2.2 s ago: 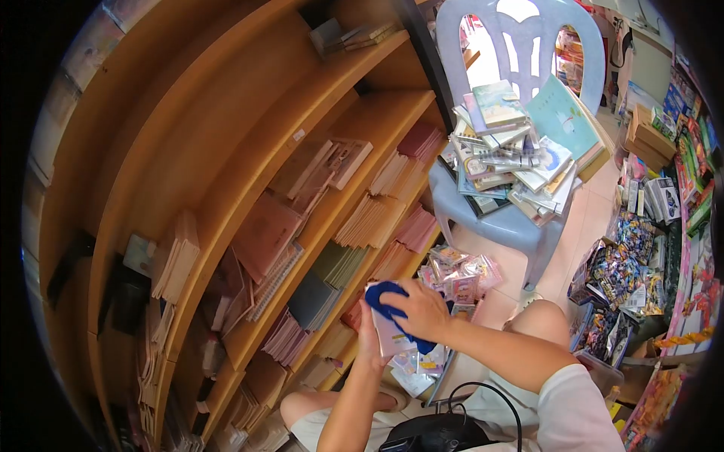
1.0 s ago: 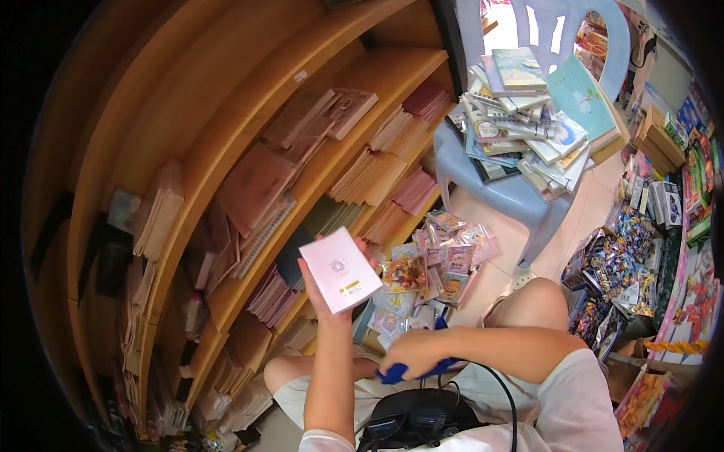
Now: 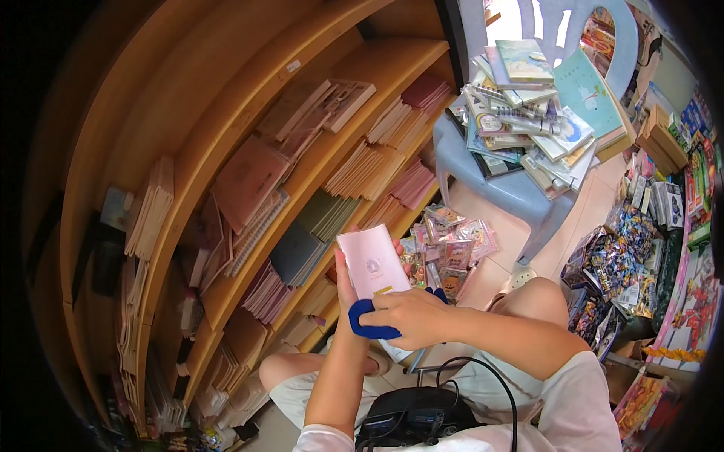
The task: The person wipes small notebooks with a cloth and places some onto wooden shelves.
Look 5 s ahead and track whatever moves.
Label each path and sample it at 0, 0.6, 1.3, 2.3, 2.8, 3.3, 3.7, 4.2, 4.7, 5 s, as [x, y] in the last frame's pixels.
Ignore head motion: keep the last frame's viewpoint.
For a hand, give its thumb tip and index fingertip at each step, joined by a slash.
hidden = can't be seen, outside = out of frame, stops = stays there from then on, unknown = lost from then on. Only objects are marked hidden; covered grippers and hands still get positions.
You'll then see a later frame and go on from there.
blue cloth: [376, 320] [451, 238] [399, 296] [409, 316] [368, 328] [359, 341] [359, 341] [361, 337] [310, 353] [331, 339]
small pink notebook: [373, 267] [370, 265] [391, 302] [337, 293] [355, 303] [372, 296] [382, 283] [393, 258] [396, 281] [403, 300]
left hand: [334, 248]/[362, 226] [324, 246]/[357, 219] [376, 266]/[404, 258] [298, 282]/[340, 256] [318, 289]/[359, 271] [347, 284]/[375, 271] [341, 290]/[369, 283] [351, 290]/[369, 275] [385, 288]/[365, 278] [376, 265]/[362, 262]
right hand: [390, 341]/[366, 328] [417, 261]/[408, 228] [396, 269]/[392, 242] [408, 305]/[408, 282] [381, 272]/[392, 259] [364, 325]/[374, 266] [373, 289]/[382, 266] [411, 242]/[365, 248] [385, 286]/[365, 258] [384, 288]/[371, 283]

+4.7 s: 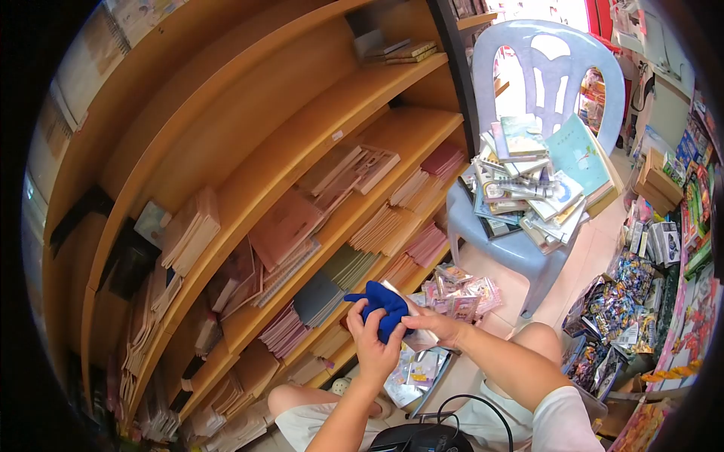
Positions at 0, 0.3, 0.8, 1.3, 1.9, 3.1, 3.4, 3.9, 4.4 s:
blue cloth: [382, 307] [390, 305] [348, 324] [337, 297] [414, 382] [347, 375] [409, 353] [340, 341] [370, 345]
small pink notebook: [409, 319] [414, 336] [402, 325] [411, 307] [408, 295] [403, 300] [410, 306] [400, 325] [411, 357]
left hand: [401, 323]/[385, 313] [394, 305]/[383, 301] [357, 301]/[348, 304] [383, 297]/[372, 284] [443, 370]/[447, 358] [398, 359]/[399, 344] [443, 359]/[444, 339] [380, 335]/[370, 324] [394, 321]/[381, 317]
right hand: [401, 321]/[385, 300] [399, 324]/[388, 322] [408, 318]/[387, 319] [421, 288]/[394, 293] [434, 272]/[392, 280] [426, 273]/[387, 287] [428, 279]/[395, 290] [405, 303]/[387, 316] [398, 334]/[388, 340]

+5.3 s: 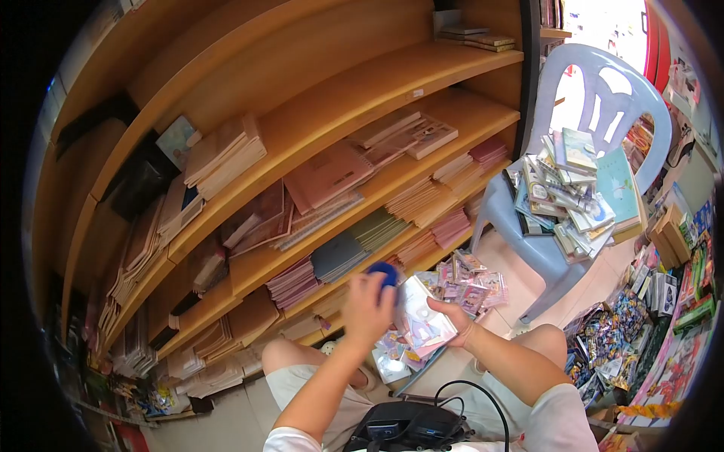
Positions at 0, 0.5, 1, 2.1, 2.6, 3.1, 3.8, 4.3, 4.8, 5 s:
blue cloth: [382, 278] [419, 311] [451, 333] [382, 371] [374, 340] [399, 330] [394, 318] [391, 310] [395, 331] [395, 333]
small pink notebook: [423, 316] [434, 302] [441, 281] [433, 286] [427, 287] stops
green notebook with orange star: [490, 40] [490, 40] [490, 40] [490, 40] [490, 40] [490, 40] [483, 37] [480, 36] [450, 68] [375, 122]
green notebook with orange star: [490, 47] [490, 47] [490, 47] [490, 47] [490, 47] [490, 47] [483, 44] [480, 44] [451, 85] [378, 147]
left hand: [390, 292]/[383, 281] [433, 327]/[428, 312] [448, 325]/[447, 311] [381, 356]/[377, 348] [378, 324]/[370, 317] [398, 324]/[393, 318] [394, 310]/[387, 308] [395, 311]/[387, 308] [395, 315]/[389, 314] [383, 311]/[386, 313]
right hand: [428, 297]/[404, 303] [443, 283]/[419, 287] [463, 261]/[426, 266] [449, 289]/[446, 291] [455, 260]/[454, 262] [501, 68]/[501, 74] [486, 15]/[500, 28] [488, 30]/[489, 30] [476, 67]/[476, 62] [398, 116]/[400, 108]

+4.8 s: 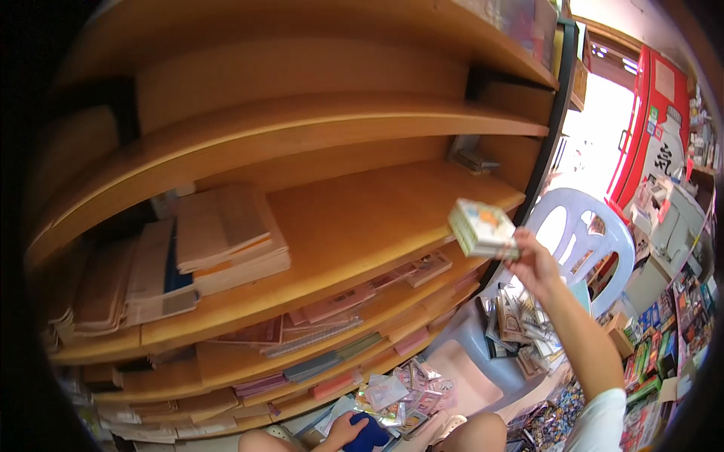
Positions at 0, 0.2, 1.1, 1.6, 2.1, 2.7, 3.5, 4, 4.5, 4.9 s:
blue cloth: [365, 434] [366, 436] [314, 433] [308, 435] [305, 434] outside [333, 430] [364, 447] [366, 443] [392, 436]
green notebook with orange star: [485, 223] [423, 275] [353, 243] [345, 238] [341, 244] [340, 437] [378, 437] [384, 441] [375, 428] [379, 432]
green notebook with orange star: [478, 237] [416, 296] [352, 261] stops
left hand: [368, 421]/[358, 417] [357, 417]/[355, 416] [291, 419]/[306, 413] [286, 423]/[295, 413] [283, 421]/[293, 411] [321, 435]/[341, 428] [312, 423]/[302, 420] [368, 445]/[360, 430] [386, 450]/[366, 438] [418, 435]/[407, 431]
right hand: [518, 240]/[516, 232] [470, 296]/[471, 286] [314, 290]/[386, 228] [305, 274]/[369, 219] [312, 276]/[358, 222] outside/[343, 439] [401, 437]/[379, 433] [399, 444]/[389, 435] [394, 416]/[387, 415] [405, 409]/[381, 420]

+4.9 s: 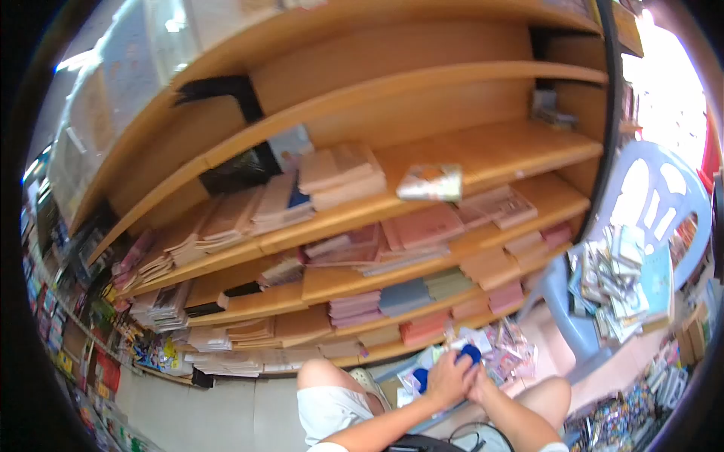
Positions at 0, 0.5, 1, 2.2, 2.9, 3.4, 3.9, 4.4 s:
blue cloth: [452, 364] [434, 359] [426, 381] [452, 402] [452, 405] [455, 389] [425, 365] [411, 359]
green notebook with orange star: [448, 370] [453, 375] [442, 417] [458, 394] [460, 399] [480, 372] [596, 352] [650, 292]
left hand: [477, 368]/[467, 361] [437, 342]/[433, 343] [425, 370]/[432, 373] [449, 381]/[458, 383] [457, 390]/[460, 389] [464, 377]/[460, 370] [428, 349]/[427, 345] [410, 340]/[412, 344]
right hand: [475, 346]/[451, 355] [473, 348]/[451, 346] [458, 362]/[434, 370] [479, 344]/[470, 349] [487, 350]/[477, 355] [487, 380]/[487, 373] [614, 357]/[606, 360] [662, 292]/[653, 301]

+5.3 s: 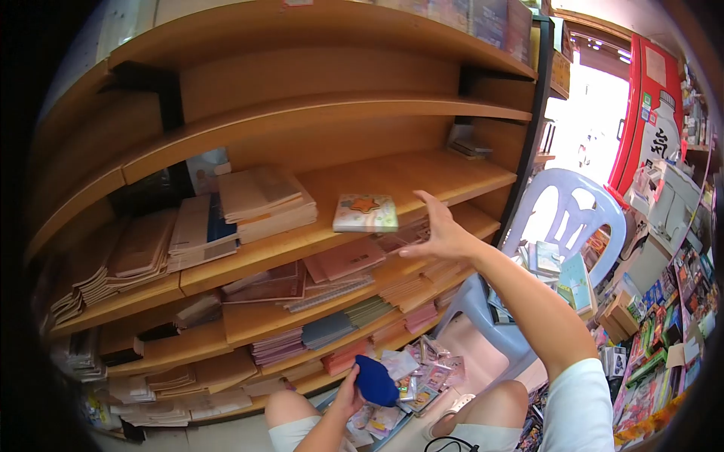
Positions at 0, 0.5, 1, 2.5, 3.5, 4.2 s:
blue cloth: [376, 382] [352, 380] [358, 393] [400, 429] [411, 416] [388, 391]
green notebook with orange star: [365, 212] [375, 225] [430, 339] [437, 390] [437, 407] [436, 423]
left hand: [358, 366]/[370, 367] [364, 385]/[351, 376] [347, 388]/[343, 370] [409, 410]/[408, 398] [411, 426]/[418, 418] [394, 389]/[395, 380]
right hand: [407, 252]/[421, 193] [385, 265]/[393, 200] [429, 374]/[458, 323] [445, 427]/[480, 366] [441, 407]/[450, 386] [441, 420]/[444, 399]

